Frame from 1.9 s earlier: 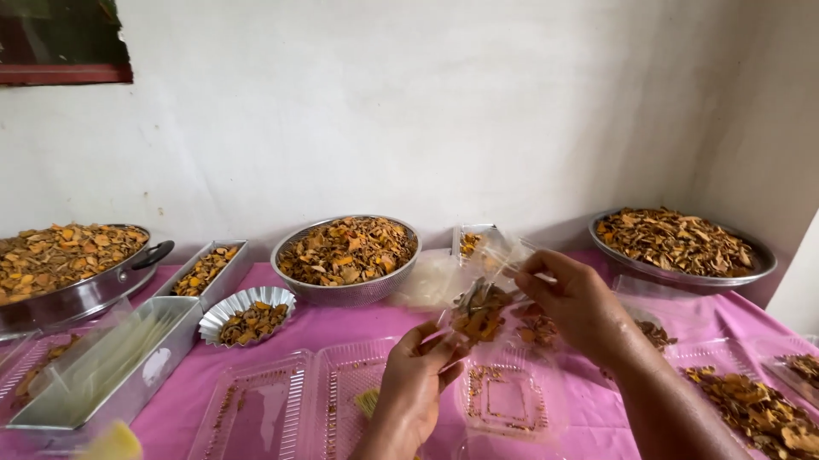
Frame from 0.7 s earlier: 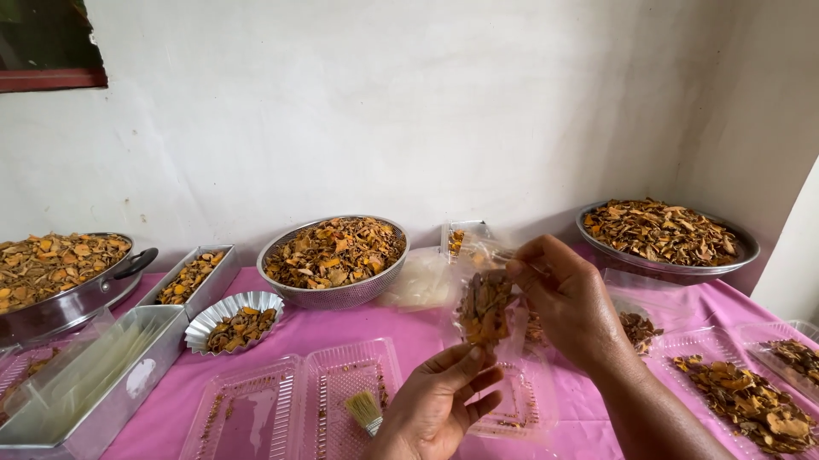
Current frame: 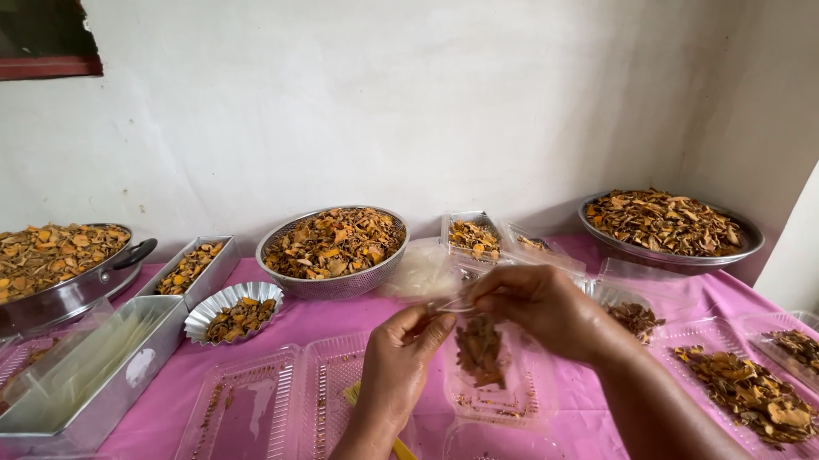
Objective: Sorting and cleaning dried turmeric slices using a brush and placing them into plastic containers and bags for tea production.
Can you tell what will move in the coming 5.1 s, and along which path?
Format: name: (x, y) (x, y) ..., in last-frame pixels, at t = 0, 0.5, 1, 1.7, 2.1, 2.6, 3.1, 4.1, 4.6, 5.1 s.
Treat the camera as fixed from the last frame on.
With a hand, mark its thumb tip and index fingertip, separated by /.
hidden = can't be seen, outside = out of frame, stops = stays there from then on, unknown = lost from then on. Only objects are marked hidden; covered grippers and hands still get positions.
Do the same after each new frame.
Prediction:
small clear zip bag of turmeric slices: (480, 345) (452, 353) (451, 354) (459, 362) (450, 344) (442, 350) (424, 343) (441, 317) (425, 292) (430, 294)
left hand: (447, 320)/(443, 304) (427, 311)/(433, 323) (438, 314)/(438, 313) (440, 315)/(438, 313) (436, 315)/(434, 311) (427, 310)/(425, 306) (403, 301)/(405, 293) (414, 317)/(418, 301) (367, 319)/(373, 273) (374, 316)/(385, 274)
right hand: (482, 305)/(470, 300) (453, 313)/(452, 308) (451, 318)/(447, 315) (447, 314)/(443, 319) (458, 313)/(448, 306) (463, 312)/(461, 308) (447, 321)/(446, 331) (473, 293)/(472, 304) (447, 284)/(439, 288) (449, 300)/(450, 299)

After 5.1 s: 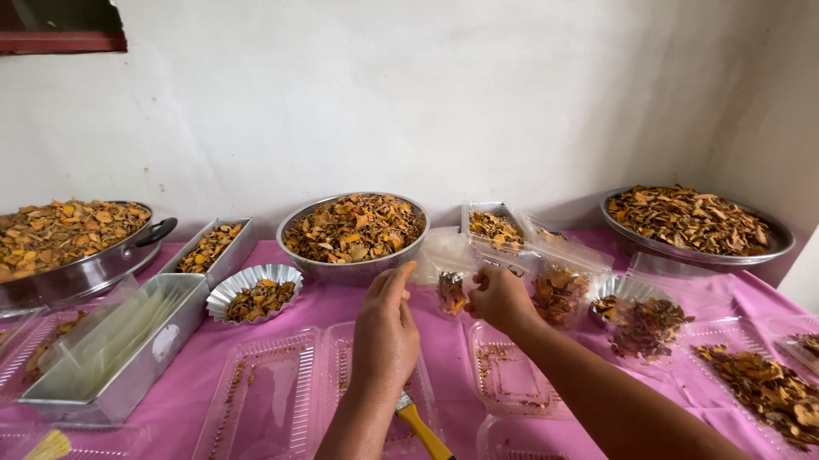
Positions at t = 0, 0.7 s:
left hand: (398, 305)/(410, 263) (406, 318)/(427, 289)
right hand: (469, 291)/(470, 291) outside/(532, 458)

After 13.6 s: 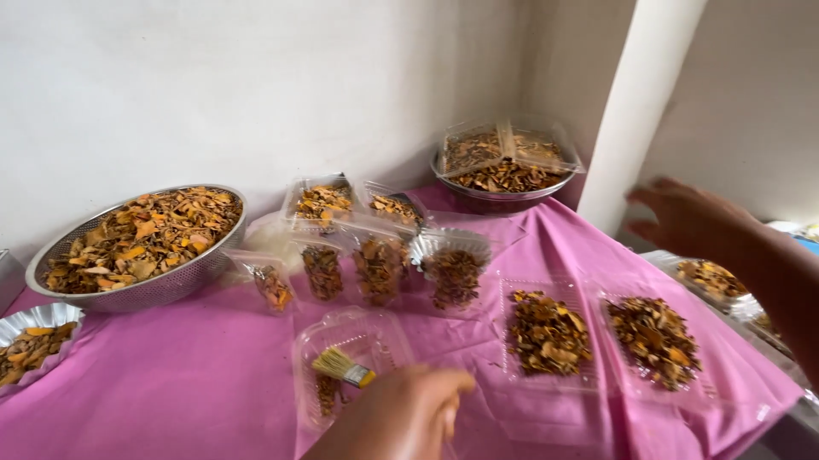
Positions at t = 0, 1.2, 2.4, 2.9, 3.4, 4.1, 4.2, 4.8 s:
open clear clamshell container of turmeric slices: (599, 337) (632, 357) outside outside stops
left hand: (429, 418)/(477, 377) (510, 365)/(508, 356) outside outside outside/(180, 447) outside/(172, 457) outside/(181, 429) outside/(191, 443)
right hand: (630, 227)/(625, 196) (752, 351)/(737, 310) (204, 454)/(209, 414) (250, 449)/(234, 411) outside outside outside outside

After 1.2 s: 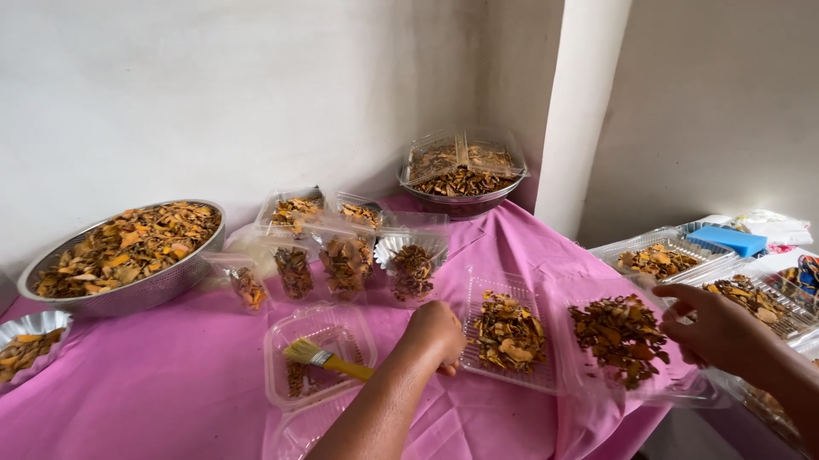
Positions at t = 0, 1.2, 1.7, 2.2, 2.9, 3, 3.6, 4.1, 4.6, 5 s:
yellow-handled brush: (335, 363) (335, 363) (335, 363) (335, 363) (335, 363) (335, 363) (335, 363) (315, 352) (309, 321) (307, 267)
open clear clamshell container of turmeric slices: (561, 336) outside outside stops
long yellow dried turmeric slice: hidden hidden hidden hidden hidden hidden hidden (33, 435) (64, 386) (72, 336)
left hand: (457, 349)/(458, 343) outside outside outside/(156, 433) (120, 459)/(148, 442) (130, 447)/(157, 418) (138, 446)/(166, 429) (120, 410)/(128, 398) (150, 372)/(159, 365) (154, 335)/(161, 329)
right hand: (666, 327)/(656, 293) (174, 428)/(181, 396) (216, 424)/(203, 394) outside outside outside outside (311, 366)/(303, 347) (289, 317)/(272, 306) (282, 272)/(275, 270)

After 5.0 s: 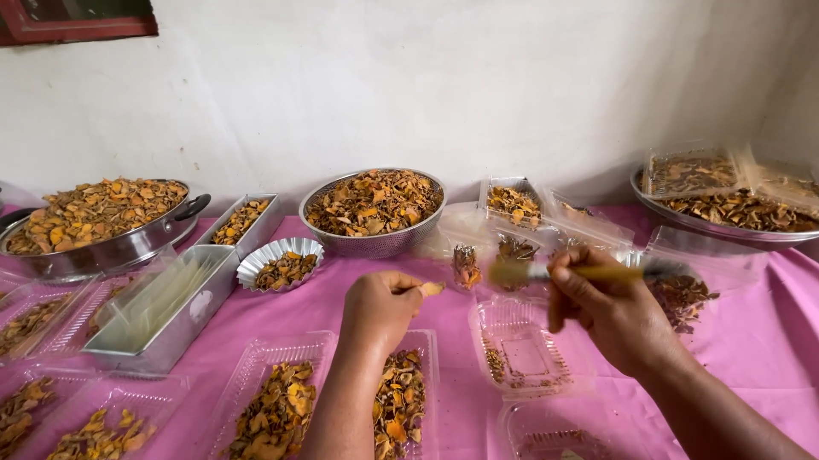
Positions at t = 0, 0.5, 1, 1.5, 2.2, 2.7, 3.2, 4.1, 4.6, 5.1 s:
yellow-handled brush: (582, 272) (570, 301) (557, 310) (601, 288) (550, 341) (512, 368) (513, 371) (554, 332) (579, 304) (566, 318)
long yellow dried turmeric slice: (430, 289) (465, 312) (464, 307) (509, 318) outside stops
small brown dried turmeric slice: hidden hidden hidden hidden hidden hidden hidden (452, 340) (516, 394) (548, 433)
left hand: (424, 296)/(424, 291) (448, 320)/(455, 321) (456, 314)/(465, 303) (479, 325)/(492, 317) (472, 369)/(478, 351) (351, 403)/(364, 405) (369, 388)/(380, 374) (443, 349)/(450, 349) (517, 400)/(518, 397) (381, 371)/(394, 377)
right hand: (561, 271)/(549, 266) (544, 299)/(529, 287) (532, 311)/(518, 301) (569, 287)/(557, 294) (533, 353)/(512, 339) (515, 373)/(493, 350) (509, 376)/(491, 350) (523, 332)/(513, 346) (548, 304)/(540, 293) (541, 319)/(526, 306)

